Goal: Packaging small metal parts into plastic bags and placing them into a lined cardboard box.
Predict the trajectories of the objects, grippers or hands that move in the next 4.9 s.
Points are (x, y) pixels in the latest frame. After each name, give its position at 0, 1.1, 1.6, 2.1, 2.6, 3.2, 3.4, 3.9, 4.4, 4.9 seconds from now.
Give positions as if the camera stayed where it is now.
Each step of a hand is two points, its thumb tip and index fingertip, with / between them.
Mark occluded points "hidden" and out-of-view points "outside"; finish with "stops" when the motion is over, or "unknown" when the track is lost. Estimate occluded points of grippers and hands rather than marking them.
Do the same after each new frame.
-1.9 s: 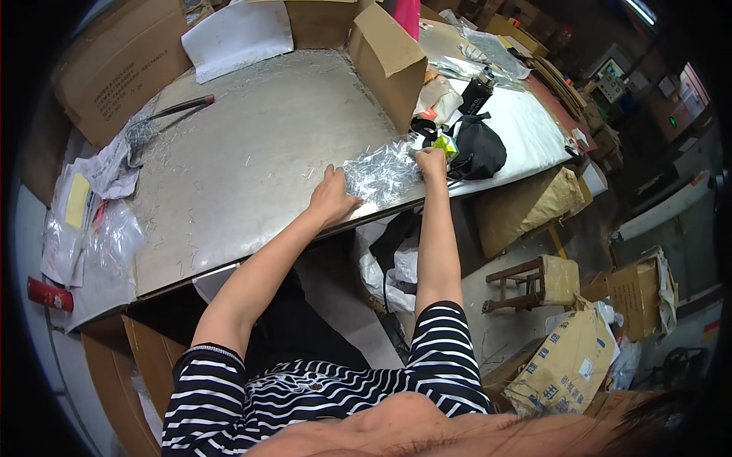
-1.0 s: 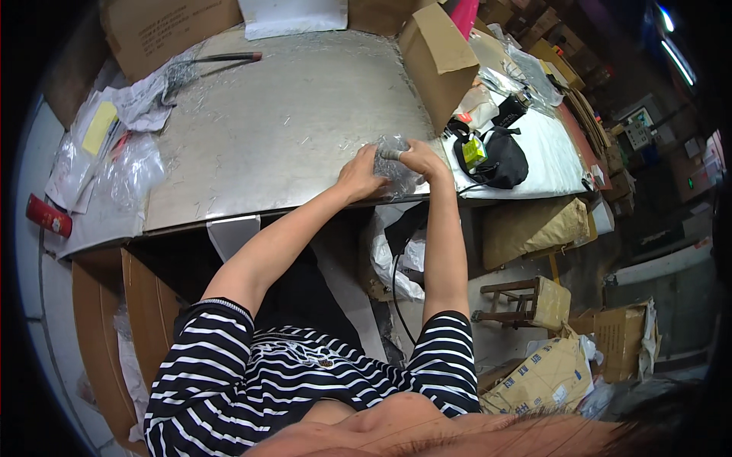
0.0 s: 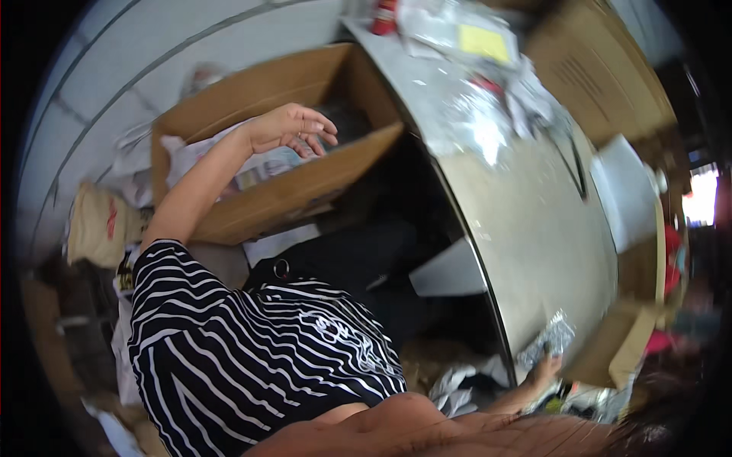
stack of clear bags filled with metal parts: (549, 342) (295, 127) (309, 148) (301, 146) (303, 127) stops
metal hand rake: (575, 162) (575, 162) (575, 162) (575, 162) (575, 162) (575, 162) (575, 162) (571, 153) (557, 204) (544, 293)
crumpled newspaper sheet: (530, 101) (530, 101) (530, 101) (530, 101) (530, 101) (530, 101) (530, 101) (530, 101) (548, 120) (539, 203)
clump of small metal wire parts: (552, 121) (552, 121) (552, 121) (552, 121) (552, 121) (552, 121) (552, 121) (552, 121) (556, 166) (551, 258)
left hand: (322, 128)/(333, 132) (293, 202)/(291, 203) (289, 200)/(289, 204) (291, 177)/(287, 172) (285, 166)/(282, 165) (309, 150)/(309, 152) (315, 146)/(317, 145) (357, 178)/(364, 178) (392, 177)/(396, 177) (540, 192)/(537, 170)
right hand: (553, 350)/(557, 350) (298, 137)/(301, 131) (320, 173)/(327, 164) (316, 162)/(328, 161) (343, 114)/(339, 95) (442, 263)/(453, 251) (478, 289)/(490, 280) (567, 177)/(581, 172) (550, 228)/(554, 220) (528, 308)/(532, 305)

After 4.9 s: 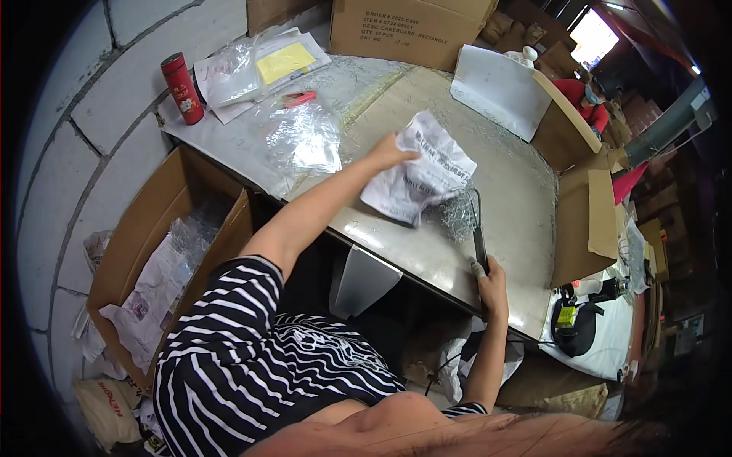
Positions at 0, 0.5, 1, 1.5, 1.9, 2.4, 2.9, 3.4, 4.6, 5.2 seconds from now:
metal hand rake: (479, 242) (503, 236) (521, 245) (489, 259) (485, 229) (505, 199) (530, 214) (512, 270) (517, 162) (448, 153)
crumpled newspaper sheet: (419, 169) (377, 65) (306, 90) stops
clump of small metal wire parts: (456, 213) (480, 190) (487, 193) (482, 206) (490, 164) (511, 161) (545, 173) (506, 223) (520, 124) (434, 129)
left hand: (416, 157)/(405, 139) (348, 51)/(340, 58) (410, 137)/(415, 121) (467, 202)/(468, 180) (457, 152)/(455, 126) (373, 198)/(376, 174) (370, 199)/(373, 178) stops
right hand: (475, 264)/(477, 259) (501, 236)/(496, 233) (510, 260)/(514, 251) (478, 274)/(479, 267) (485, 240)/(472, 226) (513, 199)/(504, 191) (528, 215)/(521, 212) (513, 280)/(501, 279) (509, 183)/(507, 184) (440, 175)/(439, 176)

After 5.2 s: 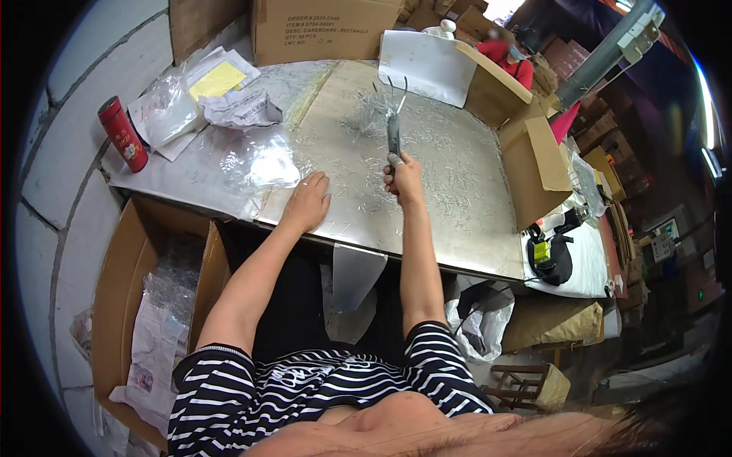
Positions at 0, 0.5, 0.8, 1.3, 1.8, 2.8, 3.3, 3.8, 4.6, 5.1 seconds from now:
metal hand rake: (393, 135) (396, 142) (428, 137) (477, 152) (498, 182) (459, 137) (424, 129) (413, 138) (442, 146) (458, 150)
clump of small metal wire parts: (374, 117) (387, 169) (424, 97) (486, 115) (496, 156) (457, 110) (396, 156) stops
right hand: (390, 157)/(389, 158) (403, 166)/(410, 155) (431, 162)/(426, 165) (481, 169)/(473, 158) (499, 192)/(494, 191) (456, 149)/(454, 154) (421, 149)/(422, 151) (418, 162)/(416, 163) (427, 171)/(427, 173) (444, 173)/(445, 176)

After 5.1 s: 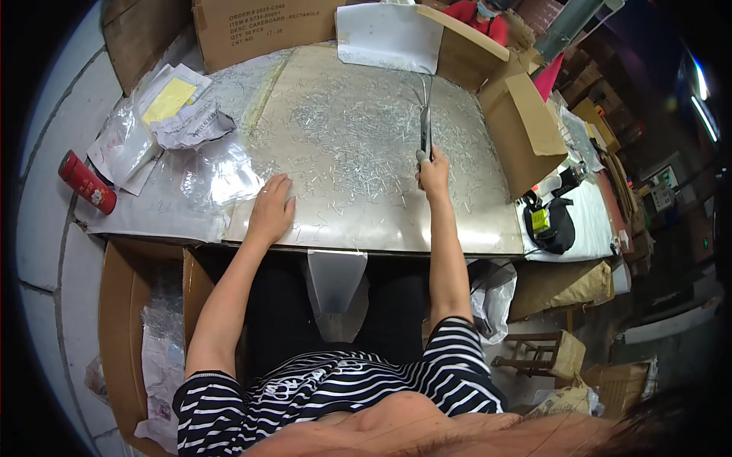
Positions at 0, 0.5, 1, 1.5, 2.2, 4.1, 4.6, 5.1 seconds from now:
metal hand rake: (426, 129) (460, 131) (479, 135) stops
small clear plastic scrap: hidden hidden hidden hidden hidden (243, 222) (277, 224) (283, 240)
left hand: (291, 200)/(288, 181) (289, 204)/(290, 183) (282, 207)/(283, 186) (281, 207)/(283, 186) (280, 208)/(283, 185) (282, 218)/(286, 210) (287, 252)/(279, 230) (287, 241)/(281, 240)
right hand: (421, 153)/(422, 156) (455, 150)/(457, 150) (478, 161)/(483, 155) (446, 131)/(444, 124) (472, 139)/(475, 130) (390, 203)/(404, 186) (393, 207)/(403, 188) (397, 203)/(404, 188)

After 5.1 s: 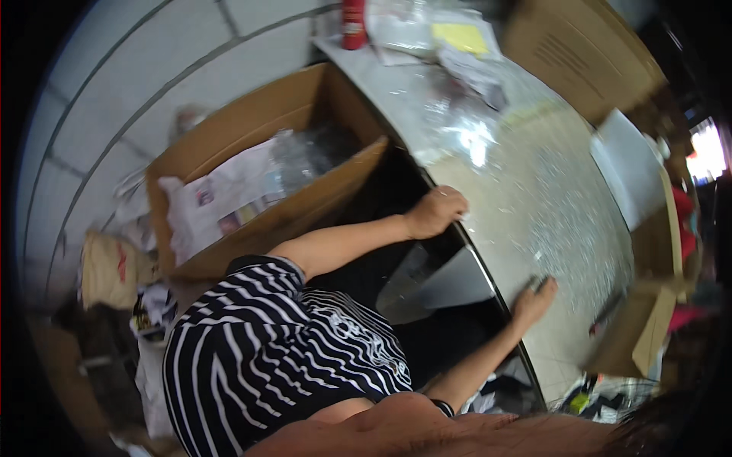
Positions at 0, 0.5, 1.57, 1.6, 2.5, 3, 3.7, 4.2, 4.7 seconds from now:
small clear plastic scrap: (461, 214) (429, 209) hidden hidden hidden hidden hidden hidden hidden
small clear plastic bag: hidden hidden (414, 143) (438, 153) (472, 255) (401, 305) (427, 291) (412, 292) (417, 301)
left hand: (462, 218)/(460, 213) (431, 199)/(424, 212) (374, 127)/(380, 124) (416, 147)/(423, 144) (459, 234)/(459, 233) (396, 299)/(397, 294) (435, 277)/(436, 282) (412, 248)/(414, 283) (414, 307)/(428, 303)
right hand: (536, 280)/(549, 277) (532, 272)/(548, 267) (531, 273)/(545, 268) (532, 275)/(546, 270) (486, 280)/(500, 270) (407, 318)/(406, 315) (525, 273)/(533, 260) (481, 304)/(489, 289) (490, 254)/(512, 240)

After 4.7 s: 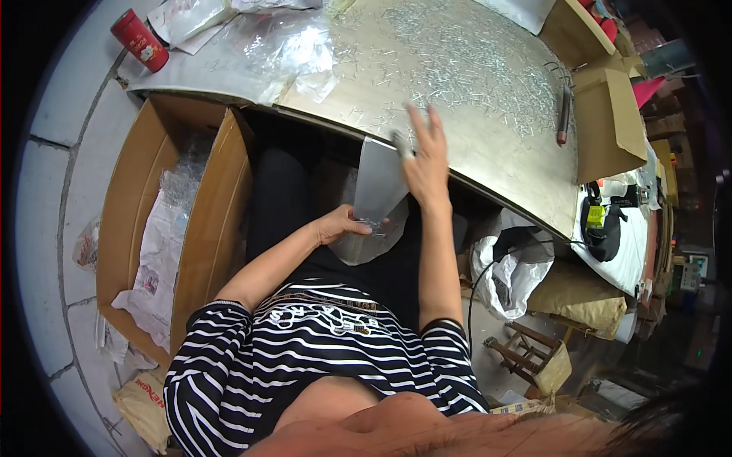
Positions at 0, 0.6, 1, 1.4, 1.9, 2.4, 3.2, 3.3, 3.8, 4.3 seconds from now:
small clear plastic bag: (366, 224) (363, 222) (359, 235) (466, 193) (579, 202) (573, 201) stops
small clear plastic bag: hidden hidden hidden hidden hidden (331, 96) (361, 221) (357, 235) (365, 205) (367, 218)
left hand: (370, 232)/(382, 218) (354, 239)/(363, 227) (363, 222)/(370, 228) (351, 169)/(369, 169) (320, 144)/(325, 137) (322, 120)/(325, 108) (357, 203)/(362, 198) (355, 216)/(357, 215) (362, 199)/(362, 184) (358, 186)/(376, 194)
right hand: (397, 135)/(410, 107) (412, 204)/(404, 182) (383, 217)/(382, 202) (472, 191)/(472, 188) (582, 211)/(585, 210) (430, 99)/(434, 81) (377, 208)/(380, 204) (369, 227)/(366, 220) (434, 136)/(429, 117) (418, 125)/(424, 101)

